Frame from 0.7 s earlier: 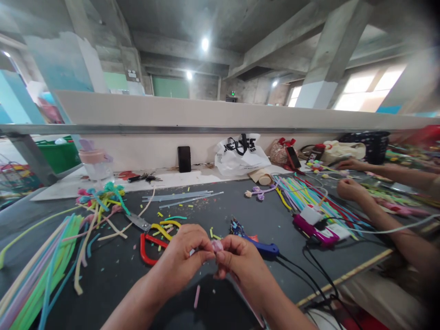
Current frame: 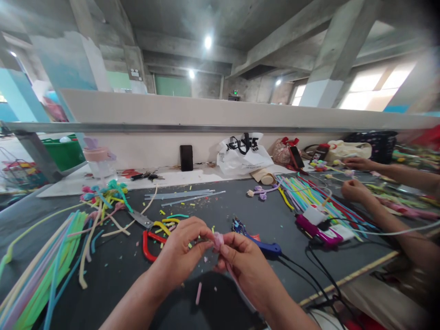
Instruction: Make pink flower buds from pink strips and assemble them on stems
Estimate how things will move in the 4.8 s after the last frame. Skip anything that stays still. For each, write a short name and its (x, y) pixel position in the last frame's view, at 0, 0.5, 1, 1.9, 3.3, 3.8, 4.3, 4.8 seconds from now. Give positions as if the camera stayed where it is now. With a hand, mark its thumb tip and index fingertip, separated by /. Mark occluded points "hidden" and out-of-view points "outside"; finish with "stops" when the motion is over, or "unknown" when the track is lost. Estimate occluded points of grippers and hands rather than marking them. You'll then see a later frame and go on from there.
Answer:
pink pipe-cleaner flower bud with stem: (219, 241) (218, 240) (218, 240) (217, 247) (216, 229) (223, 232) (213, 241) (205, 235)
left hand: (213, 241)/(215, 245) (212, 243)/(214, 243) (213, 242)/(215, 244) (211, 248)/(216, 254) (217, 231)/(223, 244) (222, 229)/(230, 250) (216, 238)/(221, 253) (209, 236)/(208, 241)
right hand: (219, 246)/(218, 244) (218, 244)/(218, 245) (217, 245)/(217, 245) (215, 249)/(217, 251) (236, 240)/(232, 243) (238, 237)/(235, 237) (223, 242)/(218, 239) (221, 247)/(210, 233)

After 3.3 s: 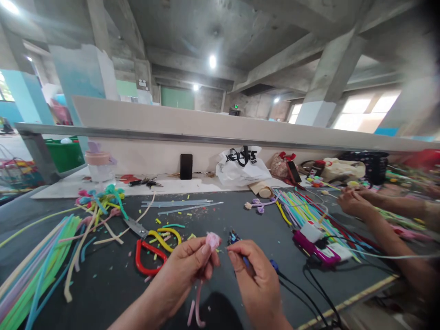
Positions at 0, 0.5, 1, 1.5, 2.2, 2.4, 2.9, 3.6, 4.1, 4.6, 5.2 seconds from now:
pink pipe-cleaner flower bud with stem: (212, 242) (219, 246) (209, 255) (201, 249) (202, 251) (205, 255) (203, 253) (203, 253) (205, 258) (207, 264) (208, 261)
left hand: (213, 244)/(219, 259) (219, 242)/(225, 265) (212, 252)/(217, 268) (205, 250)/(204, 255) (207, 254)/(203, 259) (209, 257)/(203, 260) (208, 255)/(202, 261) (207, 256)/(203, 260) (208, 259)/(203, 263) (211, 266)/(204, 269) (206, 259)/(207, 276)
right hand: (232, 255)/(228, 258) (234, 252)/(231, 251) (219, 256)/(215, 253) (217, 262)/(206, 246) (217, 261)/(210, 254) (219, 259)/(213, 258) (216, 263)/(210, 261) (218, 264)/(206, 257) (214, 264)/(213, 269) (213, 268)/(215, 277) (220, 267)/(216, 271)

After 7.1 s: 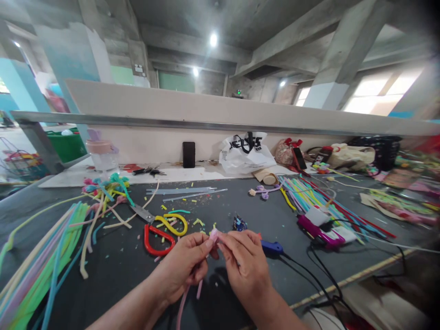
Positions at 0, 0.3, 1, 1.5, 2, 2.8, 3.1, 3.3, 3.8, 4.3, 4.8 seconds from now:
pink pipe-cleaner flower bud with stem: (214, 237) (215, 234) (224, 227) (234, 225) (225, 234) (223, 235) (222, 241) (225, 244) (232, 240) stops
left hand: (215, 237)/(216, 253) (215, 234)/(216, 248) (224, 233)/(219, 231) (227, 257)/(225, 230) (225, 243)/(222, 229) (218, 245)/(224, 236) (221, 246)/(226, 246) (221, 248)/(228, 238) (220, 244)/(224, 241) (222, 241)/(224, 247) (222, 243)/(222, 251)
right hand: (225, 243)/(215, 234) (226, 241)/(217, 235) (226, 238)/(220, 225) (239, 228)/(231, 228) (229, 233)/(222, 240) (229, 241)/(228, 248) (234, 255)/(220, 260) (230, 247)/(224, 255) (234, 244)/(230, 253) (231, 243)/(229, 256) (232, 240)/(232, 257)

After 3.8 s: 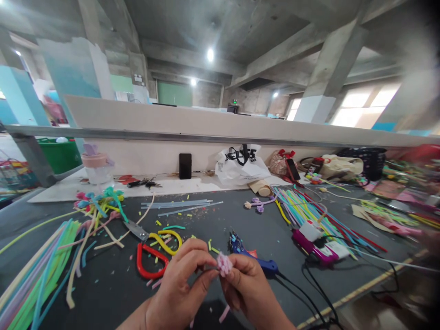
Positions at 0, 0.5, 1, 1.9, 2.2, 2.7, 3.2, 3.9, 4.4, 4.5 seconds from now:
left hand: (212, 270)/(216, 268) (214, 266)/(216, 273) (215, 267)/(214, 278) (215, 266)/(218, 268) (216, 265)/(217, 273) (217, 267)/(218, 272) (211, 265)/(216, 270) (216, 272)/(221, 278) (211, 260)/(211, 267) (211, 262)/(212, 267)
right hand: (226, 270)/(222, 278) (223, 268)/(222, 281) (224, 264)/(224, 282) (220, 263)/(221, 282) (220, 263)/(222, 282) (221, 263)/(224, 284) (219, 264)/(222, 283) (220, 271)/(226, 293) (222, 272)/(221, 288) (224, 270)/(221, 288)

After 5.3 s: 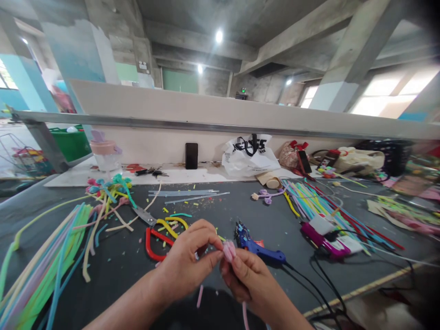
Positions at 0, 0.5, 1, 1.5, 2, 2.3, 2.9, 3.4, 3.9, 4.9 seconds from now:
left hand: (219, 251)/(223, 255) (226, 251)/(223, 260) (227, 256)/(226, 262) (227, 265)/(228, 271) (223, 258)/(226, 260) (224, 260)/(227, 259) (215, 263)/(232, 262) (221, 259)/(227, 260) (223, 259)/(225, 262) (222, 264)/(230, 263)
right hand: (233, 255)/(223, 272) (228, 252)/(222, 273) (228, 253)/(222, 274) (228, 257)/(221, 276) (244, 259)/(231, 277) (240, 256)/(228, 274) (233, 255)/(222, 265) (232, 257)/(224, 272) (229, 252)/(226, 272) (239, 258)/(228, 280)

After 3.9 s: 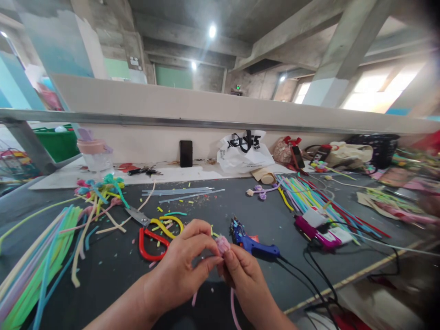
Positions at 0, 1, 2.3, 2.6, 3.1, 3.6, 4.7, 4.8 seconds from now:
left hand: (217, 256)/(218, 259) (215, 261)/(223, 260) (216, 262)/(226, 261) (213, 258)/(224, 253) (219, 256)/(222, 258) (221, 256)/(222, 266) (210, 262)/(226, 258) (213, 261)/(225, 262)
right hand: (223, 249)/(220, 269) (233, 254)/(222, 276) (228, 257)/(222, 270) (230, 253)/(223, 267) (225, 254)/(216, 263) stops

